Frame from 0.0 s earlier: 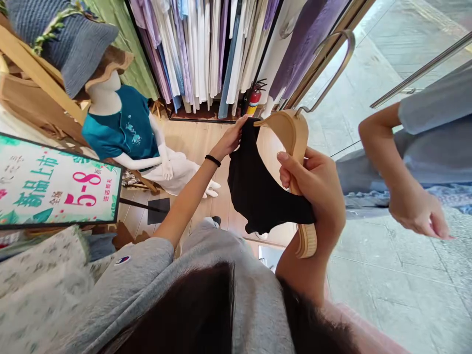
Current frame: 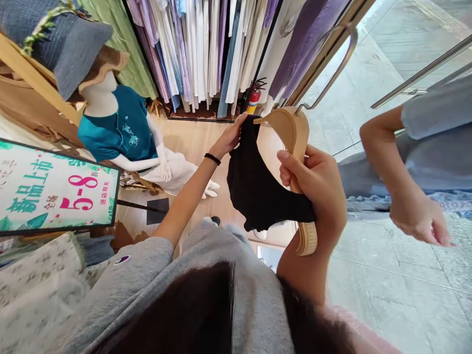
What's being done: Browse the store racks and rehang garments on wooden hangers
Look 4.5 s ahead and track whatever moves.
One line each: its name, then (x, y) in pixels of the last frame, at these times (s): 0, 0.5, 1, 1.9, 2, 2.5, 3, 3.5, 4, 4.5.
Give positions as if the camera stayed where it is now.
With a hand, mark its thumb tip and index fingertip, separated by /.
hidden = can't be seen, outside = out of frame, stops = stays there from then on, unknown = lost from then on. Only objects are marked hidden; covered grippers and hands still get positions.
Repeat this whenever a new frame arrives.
black tank top on wooden hanger: (267, 180) (265, 101) (231, 60) (146, 43) (136, 34) (98, 36) (67, 43) (48, 45) (54, 42) (61, 46)
left hand: (245, 118)/(254, 121) (228, 73)/(234, 75) (191, 57)/(194, 64) (120, 46)/(119, 49) (109, 34)/(106, 36) (65, 18)/(59, 22) (35, 29)/(31, 36) (41, 38)/(47, 48) (54, 48)/(60, 58) (62, 55)/(62, 62)
right hand: (274, 149)/(285, 160) (269, 58)/(272, 71) (232, 24)/(234, 41) (136, 25)/(143, 37) (124, 20)/(132, 32) (87, 38)/(95, 44) (62, 49)/(67, 54) (38, 39)/(50, 54) (31, 22)/(36, 33) (40, 28)/(41, 36)

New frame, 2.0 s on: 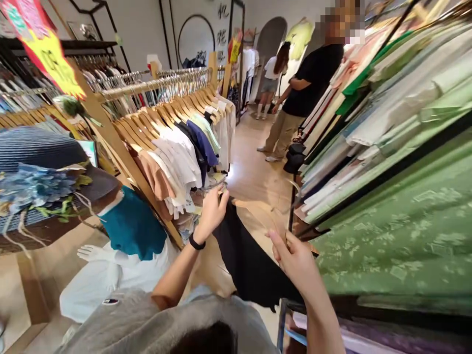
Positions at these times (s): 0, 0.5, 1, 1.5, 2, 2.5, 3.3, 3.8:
black tank top on wooden hanger: (252, 256) (272, 175) (265, 142) (256, 129) (258, 133) (256, 139) (257, 141) (264, 138)
left hand: (227, 191)/(225, 188) (269, 134)/(260, 131) (255, 117)/(246, 118) (254, 123)/(248, 130) (252, 134)/(247, 141) (250, 142)/(243, 143) (241, 138)/(248, 136) (253, 130)/(259, 135)
right hand: (268, 229)/(272, 245) (263, 162)/(270, 171) (256, 140)/(260, 145) (257, 122)/(252, 133) (259, 112)/(255, 118) (256, 120)/(257, 122) (247, 116)/(255, 120) (254, 115)/(263, 119)

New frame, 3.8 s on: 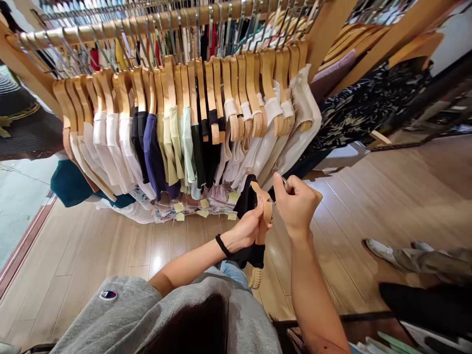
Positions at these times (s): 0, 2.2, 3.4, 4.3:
black tank top on wooden hanger: (254, 226) (213, 130) (221, 119) (227, 129)
left hand: (268, 194)/(271, 210) (214, 99)/(213, 101) (215, 95)/(213, 99) unknown
right hand: (277, 171)/(293, 197) (219, 90)/(223, 93) (217, 77)/(216, 78) (227, 99)/(225, 89)

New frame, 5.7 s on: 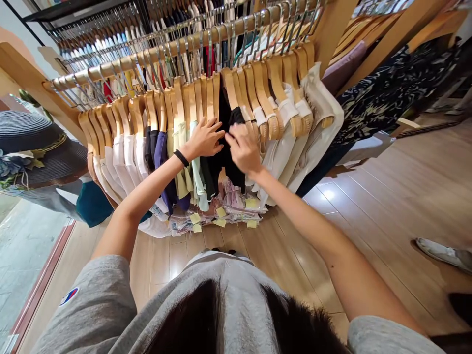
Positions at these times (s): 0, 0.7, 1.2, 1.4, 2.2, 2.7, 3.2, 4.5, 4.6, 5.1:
black tank top on wooden hanger: (234, 148) (239, 144) (244, 131) (242, 124) stops
black T-shirt on wooden hanger: (155, 162) (155, 162) (155, 162) (155, 162) (155, 162) (174, 159) (169, 162) (181, 166) (180, 165) (177, 161)
navy T-shirt on wooden hanger: (162, 167) (162, 167) (162, 167) (162, 167) (180, 175) (185, 168) (176, 171) (185, 176) stops
left hand: (222, 145)/(224, 137) (219, 157)/(212, 137) (233, 131)/(222, 120) (235, 132)/(227, 120) (167, 153)/(166, 137) (181, 155)/(172, 146) (165, 153)/(162, 153) (180, 124)/(182, 118) (172, 121)/(176, 121) (159, 70)/(158, 72)
right hand: (233, 143)/(223, 136) (229, 171)/(226, 167) (240, 171)/(234, 173) (259, 145)/(246, 141) (167, 154)/(165, 148) (182, 147)/(177, 132) (171, 151)/(171, 132) (180, 145)/(179, 126) stops

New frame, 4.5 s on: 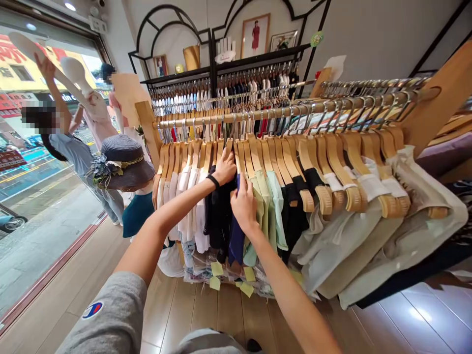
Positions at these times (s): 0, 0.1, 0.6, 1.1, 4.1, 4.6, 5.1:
black T-shirt on wooden hanger: (226, 208) (227, 208) (227, 204) (226, 204) hidden (224, 212) (216, 204)
navy T-shirt on wooden hanger: (237, 224) (238, 224) (238, 221) (236, 223) (234, 221) (229, 212) (229, 212)
left hand: (237, 171)/(240, 166) (232, 167)/(233, 167) (234, 129)/(233, 130) (230, 122)/(228, 129) unknown
right hand: (237, 191)/(240, 174) (239, 190)/(241, 175) (237, 189)/(240, 174) (236, 187)/(239, 173) (237, 192)/(232, 175) (255, 192)/(252, 183) (297, 199)/(296, 189)

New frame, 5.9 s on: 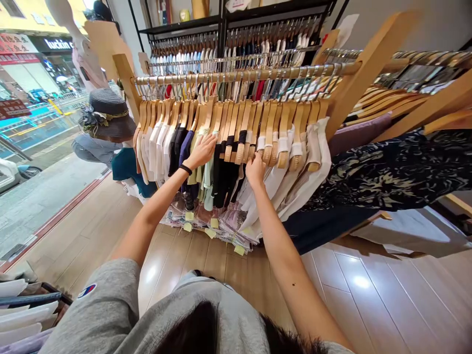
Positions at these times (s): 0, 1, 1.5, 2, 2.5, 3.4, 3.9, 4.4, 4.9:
white printed T-shirt on wooden hanger: (153, 152) (153, 152) (153, 152) (153, 152) (160, 153) (153, 154) (139, 149) (156, 153) (139, 158)
left hand: (214, 146)/(219, 138) (172, 206)/(176, 200) (141, 211)/(146, 207) (114, 201)/(121, 199) (148, 152)/(148, 143) (137, 146)/(148, 142) (141, 144)/(143, 143) (139, 142)/(139, 146) (142, 148)/(136, 152)
right hand: (250, 158)/(251, 152) (255, 170)/(257, 161) (209, 208)/(212, 205) (146, 168)/(151, 166) (158, 157)/(159, 161) (155, 156)/(160, 163) (130, 151)/(133, 156) (156, 158)/(160, 157) (133, 156)/(136, 156)

